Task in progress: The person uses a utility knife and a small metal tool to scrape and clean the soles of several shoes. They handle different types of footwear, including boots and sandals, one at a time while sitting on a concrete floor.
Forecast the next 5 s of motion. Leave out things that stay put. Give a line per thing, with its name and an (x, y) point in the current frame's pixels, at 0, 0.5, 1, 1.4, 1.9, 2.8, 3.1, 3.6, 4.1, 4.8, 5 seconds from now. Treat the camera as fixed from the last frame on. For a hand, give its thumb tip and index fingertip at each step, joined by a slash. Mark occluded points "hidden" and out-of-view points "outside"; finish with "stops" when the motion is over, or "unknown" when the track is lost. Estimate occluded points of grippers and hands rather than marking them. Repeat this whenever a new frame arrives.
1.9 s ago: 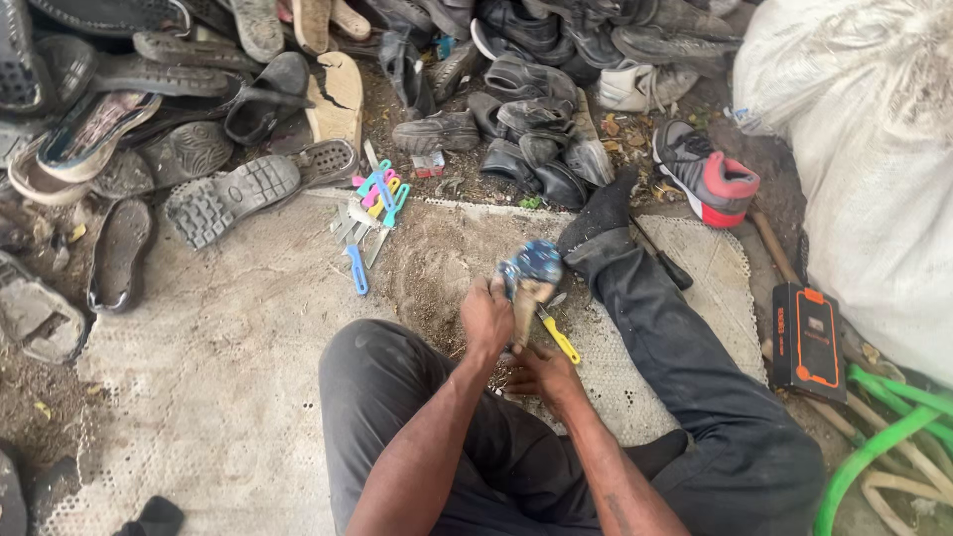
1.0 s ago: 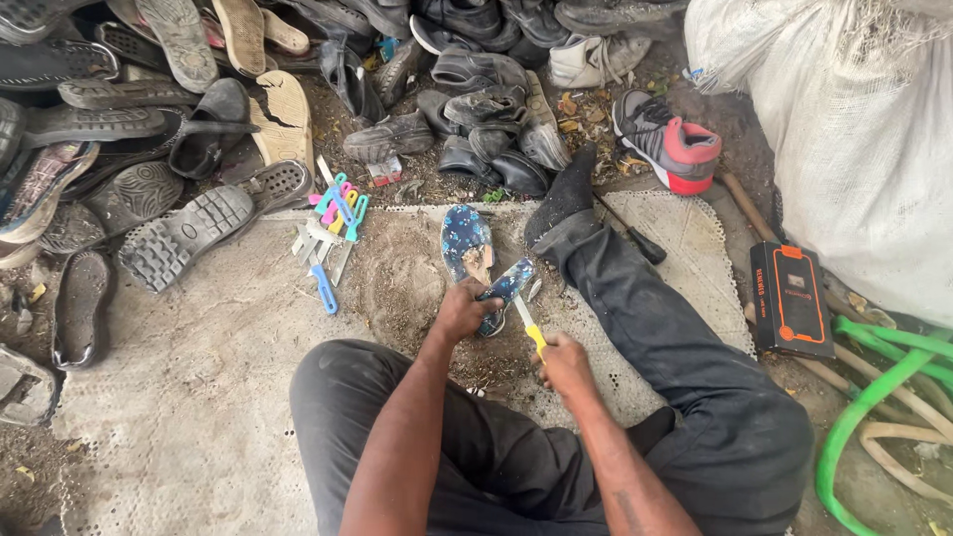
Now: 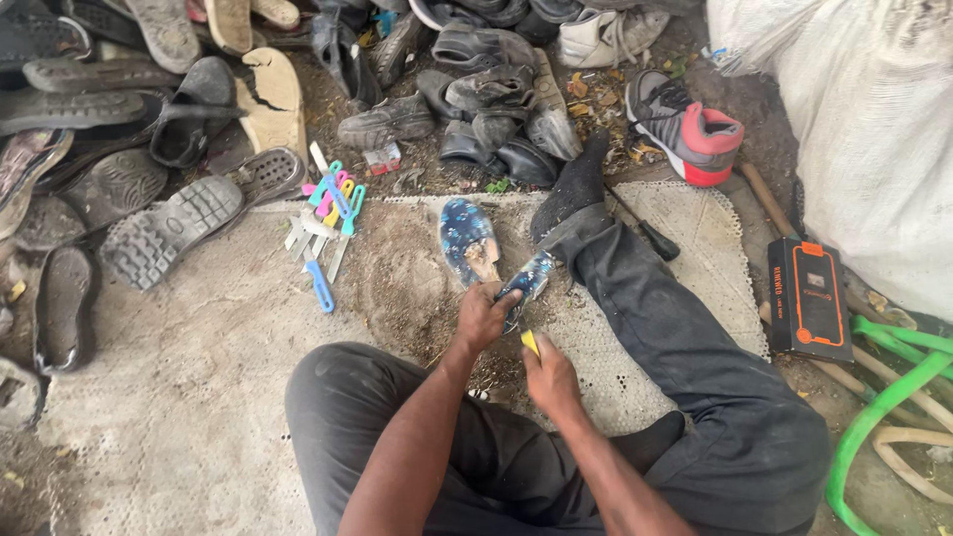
blue floral-patterned shoe: (479, 262) (472, 264) (458, 274) (458, 278) (459, 276) (449, 285) (451, 287) (448, 294) (449, 296) (454, 300) (455, 304)
yellow-handled utility knife: (529, 338) (539, 355) (543, 335) (542, 360) (550, 357) (561, 324) (565, 329) (538, 324) (524, 349) (547, 340) (553, 329)
left hand: (520, 291)/(510, 305) (523, 276)/(506, 288) (513, 266)/(503, 282) (512, 267)/(502, 287) (519, 266)/(501, 276) (521, 286)/(515, 292) (516, 289)/(515, 290) (516, 281)/(513, 287) (512, 275)/(514, 276) (538, 272)/(507, 273) (518, 263)/(507, 282)
right hand: (526, 348)/(529, 339) (534, 370)/(544, 341) (538, 358)/(550, 326) (539, 375)/(547, 342) (546, 366)/(548, 334) (564, 341)/(555, 323) (570, 351)/(572, 319) (537, 346)/(545, 313) (522, 366)/(533, 332) (543, 353)/(552, 326) (545, 344)/(555, 315)

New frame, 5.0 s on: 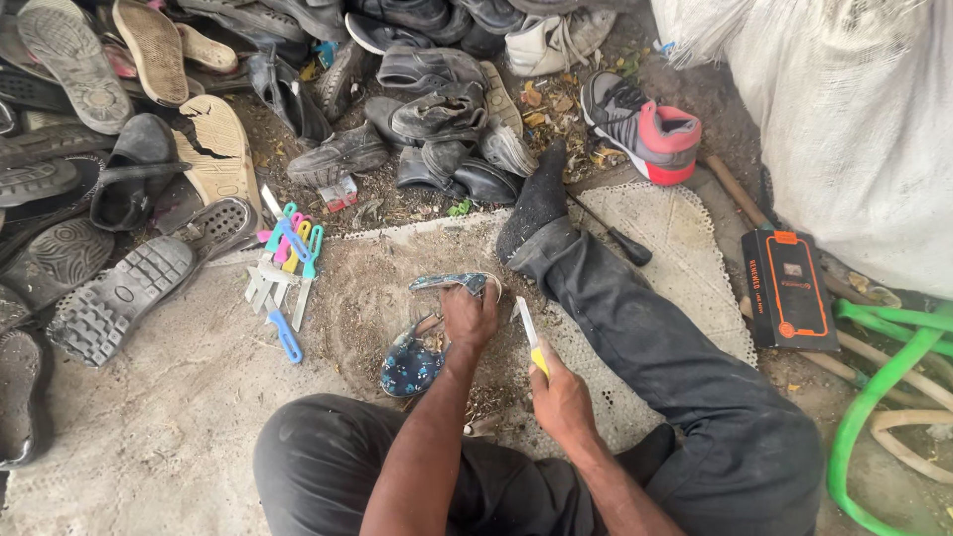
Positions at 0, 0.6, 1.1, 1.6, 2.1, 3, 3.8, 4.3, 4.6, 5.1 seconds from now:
blue floral-patterned shoe: (436, 335) (439, 339) (436, 340) (440, 338) (445, 339) (449, 327) (455, 332) (454, 328) (463, 324) (470, 313)
yellow-handled utility knife: (536, 353) (516, 337) (514, 344) (516, 344) (511, 339) (527, 362) (522, 335) (545, 359) (557, 359) (538, 333)
left hand: (495, 286)/(487, 305) (489, 287)/(482, 284) (481, 285)/(480, 284) (478, 285)/(476, 283) (476, 285)/(474, 281) (512, 282)/(498, 292) (499, 270)/(491, 294) (513, 277)/(497, 279) (519, 297)/(503, 295) (498, 278)/(495, 302)
right hand: (530, 369)/(537, 337) (513, 360)/(522, 325) (512, 374)/(521, 328) (516, 367)/(524, 331) (510, 374)/(515, 328) (526, 380)/(529, 345) (521, 348)/(528, 319) (542, 371)/(551, 338) (553, 373)/(558, 340) (539, 351)/(544, 320)

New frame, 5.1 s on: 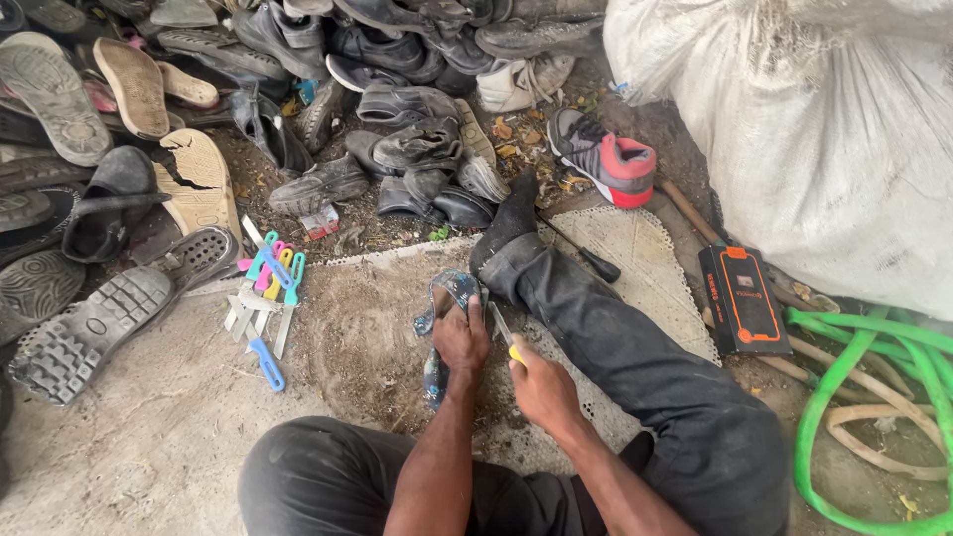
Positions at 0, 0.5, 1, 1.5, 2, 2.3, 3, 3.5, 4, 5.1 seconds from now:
blue floral-patterned shoe: (448, 333) (449, 336) (455, 331) (470, 321) (469, 325) (469, 326) (463, 318) (464, 323) (471, 322) (468, 315)
yellow-handled utility knife: (514, 348) (500, 374) (517, 393) (503, 381) (514, 373) (511, 373) (512, 385) (513, 400) (511, 388) (545, 403)
left hand: (474, 298)/(472, 322) (472, 297)/(469, 317) (479, 302)/(478, 308) (503, 330)/(491, 330) (497, 332)/(485, 340) (495, 327)/(488, 339) (479, 325)/(481, 340) (475, 331)/(478, 339) (480, 329)/(484, 343) (497, 351)/(472, 335)
right hand: (515, 365)/(519, 336) (501, 381)/(505, 349) (518, 412)/(518, 378) (509, 400)/(509, 375) (516, 387)/(514, 355) (513, 386)/(510, 353) (522, 407)/(518, 368) (521, 425)/(516, 388) (525, 410)/(520, 367) (541, 416)/(543, 384)

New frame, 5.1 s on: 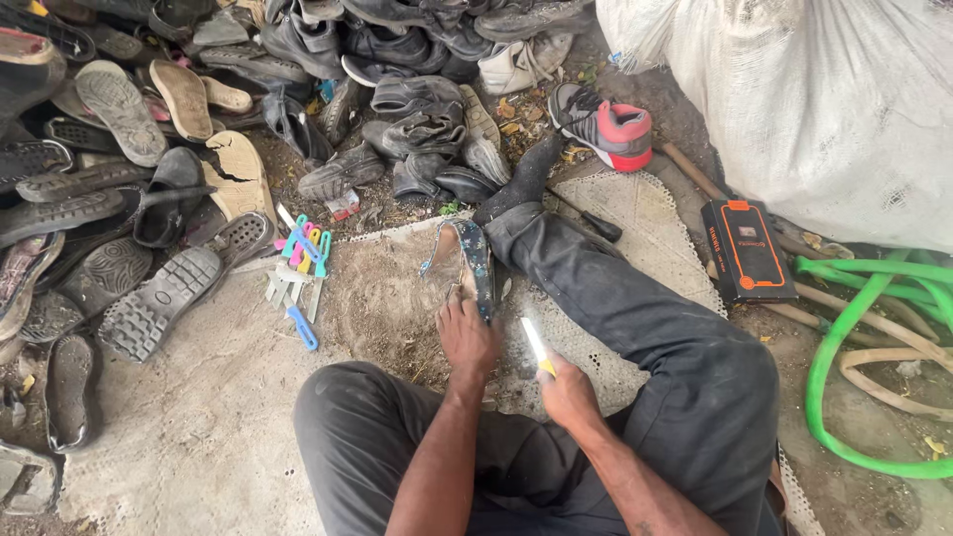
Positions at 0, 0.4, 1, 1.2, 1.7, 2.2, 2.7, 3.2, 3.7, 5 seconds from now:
yellow-handled utility knife: (543, 362) (535, 359) (536, 351) (531, 349) (539, 344) (512, 365) (530, 335) (528, 333) (530, 334) (510, 347)
left hand: (496, 315)/(472, 301) (490, 301)/(471, 298) (482, 284)/(462, 298) (457, 283)/(454, 294) (491, 306)/(475, 310) (485, 283)/(487, 300) (470, 278)/(469, 297) (488, 284)/(482, 296) (484, 283)/(475, 294) (477, 289)/(472, 295)
right hand: (540, 373)/(542, 346) (532, 370)/(536, 343) (533, 364)/(537, 334) (528, 362)/(532, 332) (532, 356)/(541, 330) (512, 377)/(517, 344) (527, 348)/(529, 322) (524, 341)/(528, 319) (526, 347)/(530, 325) (515, 350)/(512, 325)

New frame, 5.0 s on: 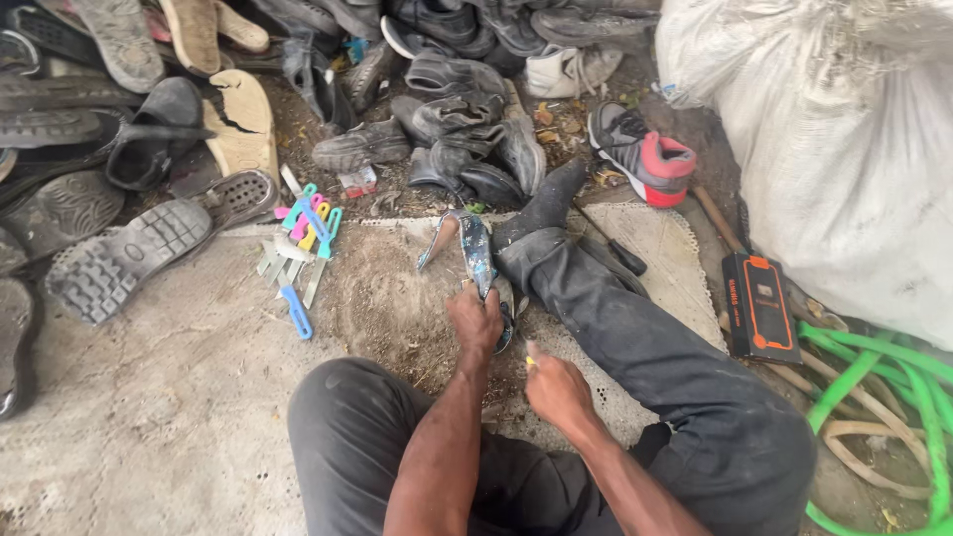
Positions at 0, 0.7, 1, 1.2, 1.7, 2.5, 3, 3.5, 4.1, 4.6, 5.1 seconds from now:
yellow-handled utility knife: (527, 356) (526, 370) (521, 360) (517, 371) (519, 375) (520, 356) (528, 379) (526, 384) (512, 351) stops
left hand: (494, 286)/(486, 291) (488, 280)/(487, 292) (485, 280)/(484, 297) (482, 283)/(487, 299) (494, 282)/(482, 279) (501, 326)/(499, 327) (506, 335)/(506, 333) (514, 341)/(503, 331) (511, 330)/(501, 324) (516, 321)/(498, 323) (514, 312)/(498, 316)
right hand: (534, 360)/(531, 332) (525, 378)/(527, 352) (521, 373)/(522, 351) (521, 381)/(521, 357) (525, 390)/(522, 355) (524, 369)/(523, 346) (531, 392)/(533, 368) (525, 394)/(526, 380) (513, 371)/(514, 356) (509, 365)/(513, 354) (506, 363)/(507, 354)

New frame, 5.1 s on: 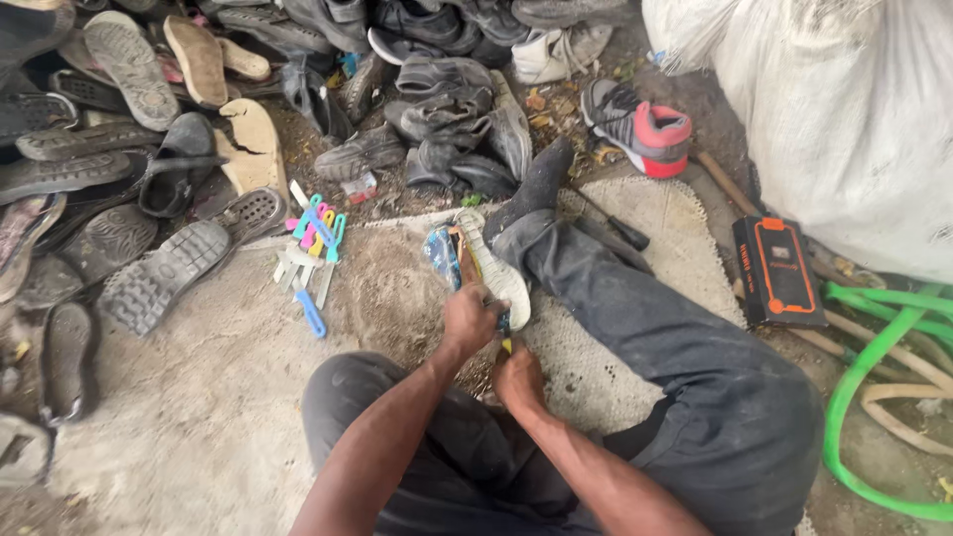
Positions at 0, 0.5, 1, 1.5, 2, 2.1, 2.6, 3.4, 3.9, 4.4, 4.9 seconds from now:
blue floral-patterned shoe: (481, 274) (479, 272) (480, 272) (479, 276) (484, 279) (487, 276) (463, 277) (452, 291) stops
yellow-handled utility knife: (506, 342) (504, 344) (521, 365) (507, 373) (519, 369) (535, 356) (536, 345) (500, 261) (502, 285) (499, 279) (512, 285)
left hand: (508, 300)/(494, 306) (502, 299)/(493, 307) (482, 329)/(472, 323) (482, 268)/(457, 241) (482, 254)/(472, 261) (484, 256)/(475, 262) (482, 259)/(464, 242) (476, 239)/(469, 246) (478, 242)/(469, 248) (473, 241)/(462, 247) (467, 243)/(461, 245)
right hand: (506, 351)/(507, 343) (504, 360)/(507, 355) (522, 376)/(527, 365) (513, 384)/(516, 367) (516, 375)/(523, 363) (524, 367)/(530, 358) (533, 357)/(533, 332) (498, 268)/(503, 246) (499, 286)/(505, 261) (499, 290)/(500, 262) (508, 298)/(516, 270)

